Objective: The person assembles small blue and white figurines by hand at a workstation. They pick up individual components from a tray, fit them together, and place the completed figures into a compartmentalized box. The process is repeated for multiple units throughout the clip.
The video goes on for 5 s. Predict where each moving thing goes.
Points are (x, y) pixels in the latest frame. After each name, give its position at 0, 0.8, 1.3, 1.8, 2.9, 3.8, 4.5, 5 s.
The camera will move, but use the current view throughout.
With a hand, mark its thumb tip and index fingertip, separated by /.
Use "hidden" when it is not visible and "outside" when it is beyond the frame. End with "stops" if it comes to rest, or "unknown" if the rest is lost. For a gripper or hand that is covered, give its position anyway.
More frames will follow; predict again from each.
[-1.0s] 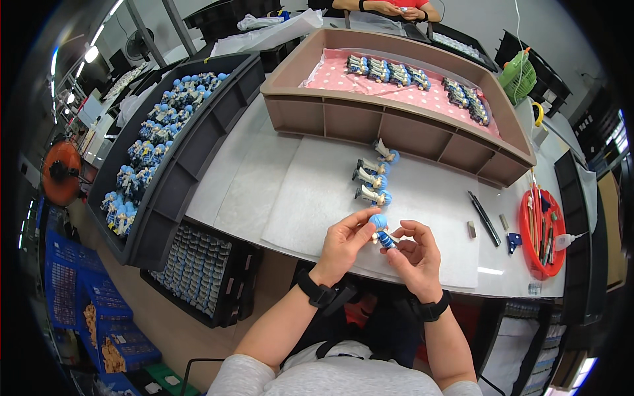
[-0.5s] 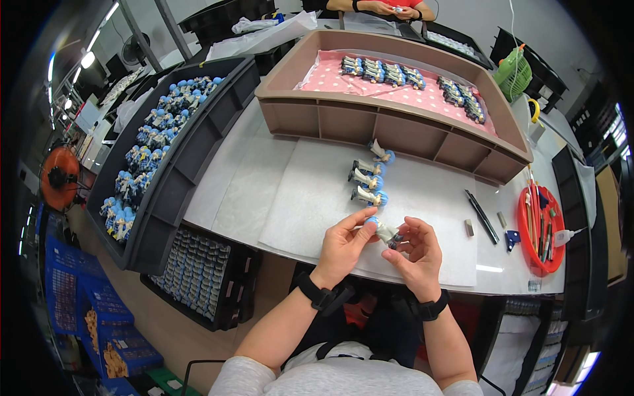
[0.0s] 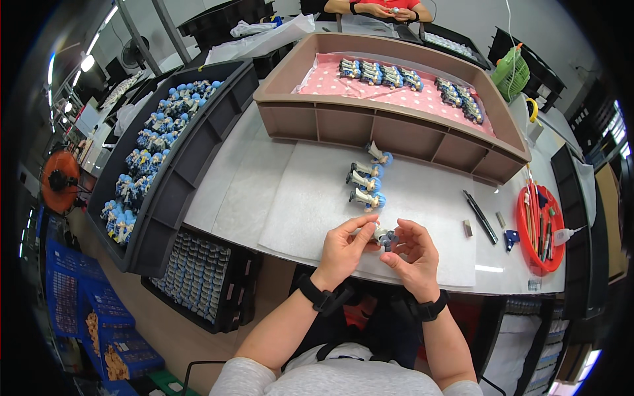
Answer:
blue and white figurine: (384, 238) (383, 235) (521, 327) (490, 341) hidden hidden hidden hidden
blue and white figurine: (368, 199) (368, 199) (368, 199) (368, 199) (368, 199) (369, 201) (377, 211) (374, 215)
left hand: (372, 226)/(378, 216) (358, 232)/(361, 211) (347, 222)/(352, 206) (345, 222)/(347, 206) (377, 246)/(385, 235) (369, 212)/(377, 198) (382, 216)/(389, 200) (349, 215)/(355, 195)
right hand: (380, 258)/(399, 221) (387, 243)/(387, 228) (518, 330)/(519, 330) (488, 344)/(491, 344) (426, 273)/(427, 264) (386, 253)/(386, 246) stops

